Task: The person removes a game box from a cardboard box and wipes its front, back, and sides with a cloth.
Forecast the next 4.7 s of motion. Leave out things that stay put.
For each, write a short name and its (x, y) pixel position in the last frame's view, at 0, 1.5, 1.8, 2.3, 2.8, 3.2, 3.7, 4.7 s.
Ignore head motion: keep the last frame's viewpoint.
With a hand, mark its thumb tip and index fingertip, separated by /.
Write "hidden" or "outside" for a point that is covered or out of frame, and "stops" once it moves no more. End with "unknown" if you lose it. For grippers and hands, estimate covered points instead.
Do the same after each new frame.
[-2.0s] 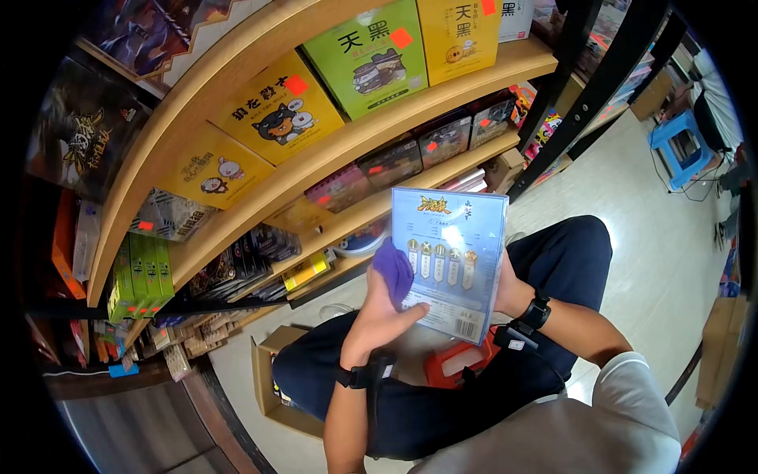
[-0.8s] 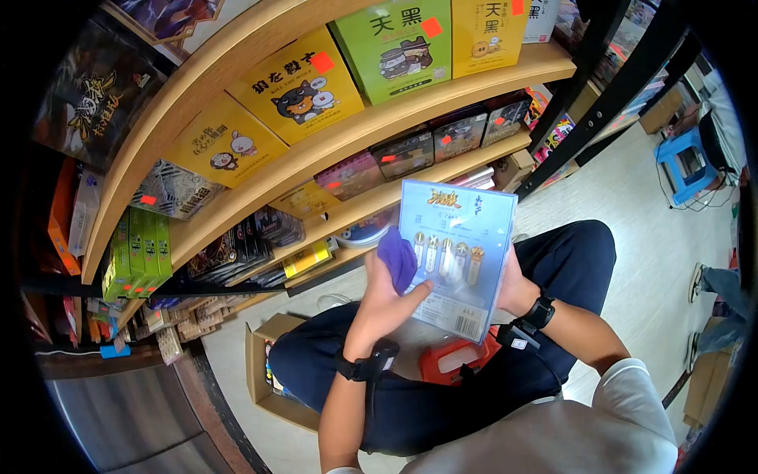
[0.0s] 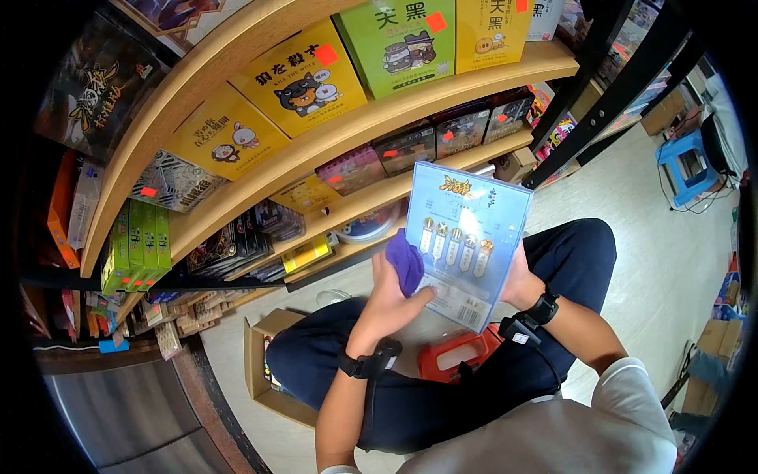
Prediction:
light blue game box: (463, 244) (459, 242) (465, 234) (441, 270) (430, 285) (438, 270) (456, 252) (434, 283)
purple cloth: (404, 261) (398, 258) (402, 258) (391, 255) (377, 254) (390, 256) (405, 259) (382, 261)
left hand: (427, 291)/(404, 233) (420, 281)/(385, 238) (422, 281)/(391, 239) (424, 263)/(392, 238) (406, 259)/(382, 235) (420, 270)/(389, 236) (432, 285)/(397, 235) (412, 257)/(394, 237)
right hand: (503, 213)/(449, 221) (494, 212)/(444, 221) (501, 208)/(450, 216) (467, 234)/(423, 247) (450, 249)/(413, 265) (466, 234)/(422, 251) (492, 220)/(442, 230) (458, 243)/(416, 262)

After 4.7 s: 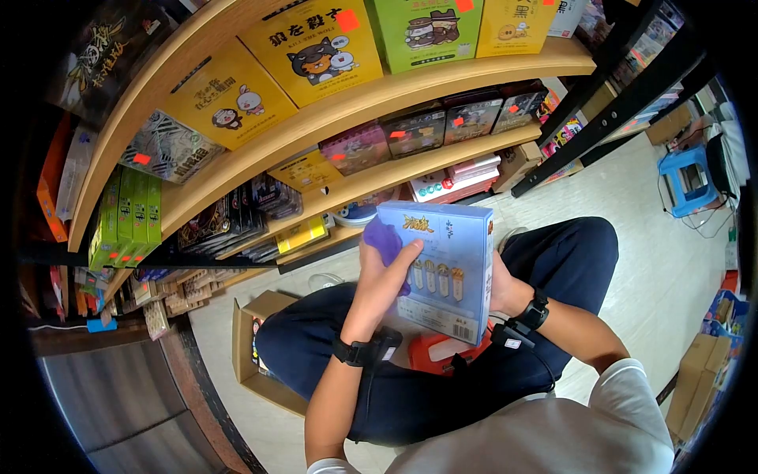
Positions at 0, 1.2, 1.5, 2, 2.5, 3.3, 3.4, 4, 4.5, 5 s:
light blue game box: (437, 270) (475, 223) (477, 223) (466, 236) (458, 248) (448, 260) (451, 257) (460, 248) (448, 260) (442, 267)
purple cloth: (385, 244) (411, 247) (413, 248) (408, 244) (400, 245) (388, 247) (391, 246) (392, 249) (388, 248) (383, 251)
left hand: (418, 241)/(398, 219) (439, 276)/(408, 219) (441, 270)/(415, 223) (435, 263)/(413, 217) (428, 259)/(403, 217) (426, 248)/(407, 214) (428, 252)/(406, 213) (429, 263)/(406, 216) (421, 249)/(404, 219) (416, 248)/(398, 219)
right hand: (465, 230)/(419, 248) (516, 194)/(462, 198) (518, 197)/(464, 201) (510, 205)/(456, 211) (494, 216)/(442, 225) (477, 228)/(433, 236) (483, 223)/(435, 234) (496, 211)/(443, 221) (476, 229)/(433, 236) (465, 238)/(429, 242)

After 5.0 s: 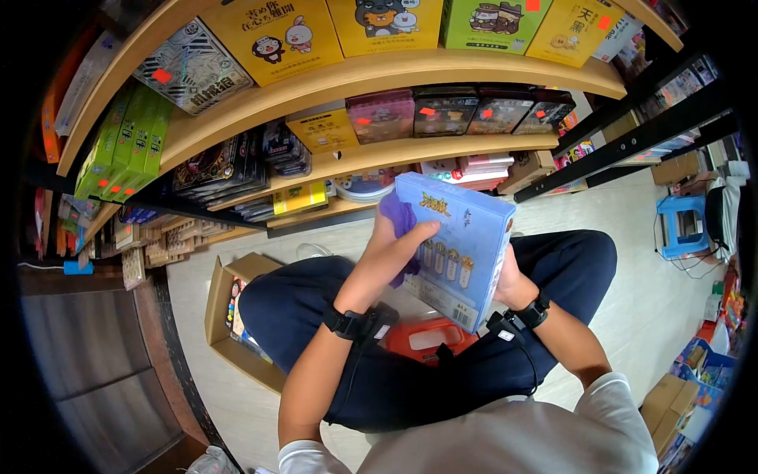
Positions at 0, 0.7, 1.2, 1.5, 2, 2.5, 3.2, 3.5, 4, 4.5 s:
light blue game box: (451, 250) (473, 233) (497, 209) (498, 209) (477, 232) (451, 256) (477, 229) (456, 254) (481, 232) (459, 267)
purple cloth: (398, 222) (413, 222) (423, 228) (423, 229) (415, 223) (396, 214) (417, 214) (418, 198) (481, 235) (468, 236)
left hand: (435, 223)/(417, 193) (450, 246)/(425, 191) (450, 258)/(432, 208) (456, 256)/(435, 212) (446, 243)/(429, 200) (440, 221)/(421, 193) (429, 229)/(410, 193) (422, 217)/(411, 177) (475, 277)/(502, 239) (456, 246)/(474, 201)
right hand: (481, 223)/(441, 223) (516, 207)/(462, 204) (546, 193)/(494, 180) (546, 195)/(495, 180) (520, 206)/(461, 204) (488, 220)/(436, 228) (519, 203)/(462, 204) (487, 217)/(439, 220) (502, 212)/(464, 207) (470, 228)/(436, 231)

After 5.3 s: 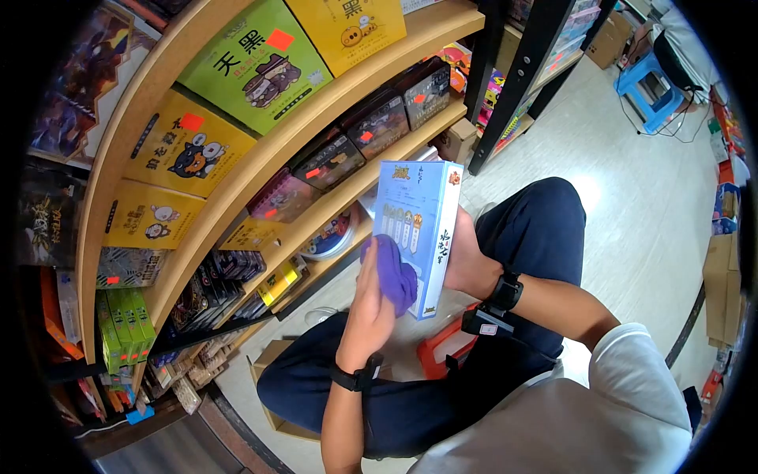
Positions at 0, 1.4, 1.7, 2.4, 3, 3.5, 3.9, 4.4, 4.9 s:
light blue game box: (416, 236) (409, 253) (412, 228) (398, 262) (397, 304) (397, 272) (397, 247) (408, 234) (418, 221)
purple cloth: (394, 274) (393, 277) (387, 281) (381, 284) (353, 279) (378, 276) (381, 284) (383, 286) (396, 288)
left hand: (387, 290)/(379, 248) (387, 308)/(394, 254) (383, 309)/(390, 263) (369, 300)/(379, 256) (351, 283)/(326, 262) (376, 296)/(366, 255) (380, 313)/(378, 274) (387, 322)/(381, 290) (399, 316)/(382, 289)
right hand: (437, 190)/(387, 197) (421, 212)/(383, 223) (434, 189)/(387, 197) (413, 220)/(372, 238) (390, 266)/(366, 284) (404, 232)/(370, 245) (418, 205)/(377, 221) unknown

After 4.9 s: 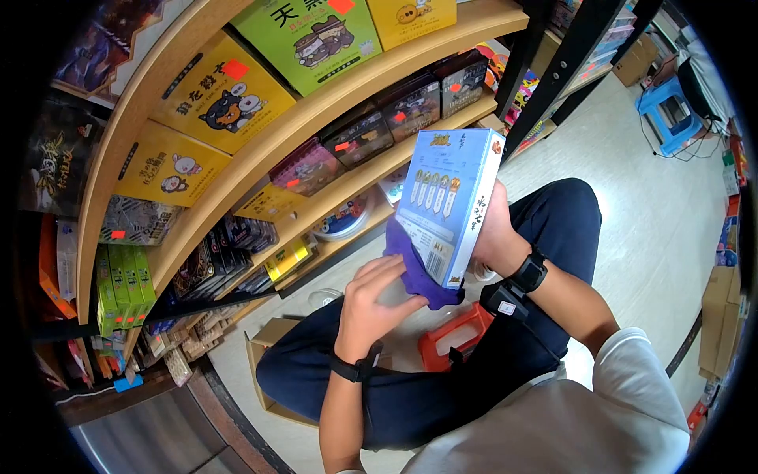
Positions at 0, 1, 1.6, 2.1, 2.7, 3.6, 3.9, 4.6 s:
light blue game box: (448, 204) (409, 275) (407, 292) (421, 287) (424, 236) (422, 245) (425, 248) (439, 243)
purple cloth: (418, 269) (380, 281) (367, 269) (399, 255) (409, 240) (376, 264) (379, 271) (412, 271)
left hand: (419, 298)/(405, 269) (364, 267)/(359, 255) (354, 257)/(353, 247) (407, 265)/(406, 246) (422, 273)/(402, 240) (358, 244)/(371, 240) (362, 251)/(378, 252) (416, 271)/(407, 244)
right hand: (473, 166)/(427, 166) (413, 233)/(381, 253) (406, 251)/(386, 274) (416, 243)/(395, 256) (436, 200)/(402, 211) (439, 208)/(399, 222) (432, 225)/(398, 235) (443, 217)/(410, 231)

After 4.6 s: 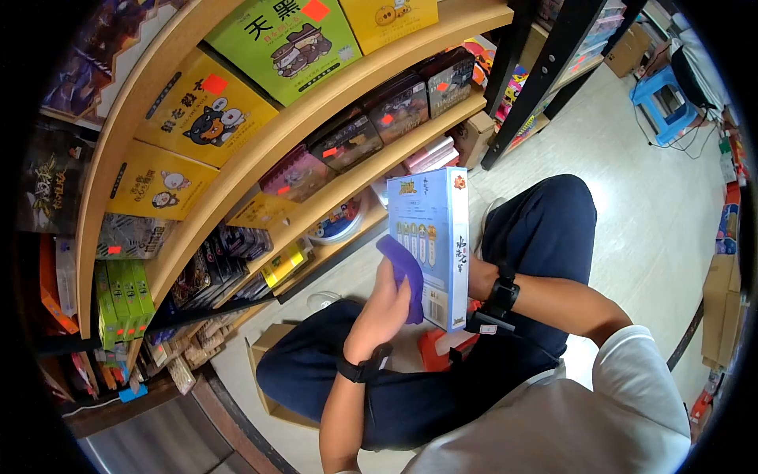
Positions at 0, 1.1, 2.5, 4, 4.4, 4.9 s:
light blue game box: (430, 245) (427, 280) (426, 246) (421, 283) (416, 289) (413, 293)
purple cloth: (404, 275) (417, 274) (403, 271) (398, 261) (391, 254) (373, 267)
left hand: (407, 275)/(398, 247) (428, 287)/(408, 243) (406, 271)/(395, 237) (407, 286)/(389, 241) (401, 277)/(383, 233) (366, 258)/(362, 241)
right hand: (433, 219)/(401, 234) (425, 248)/(398, 266) (435, 212)/(399, 224) (407, 251)/(386, 275) (406, 255)/(385, 276) (404, 264)/(381, 276)

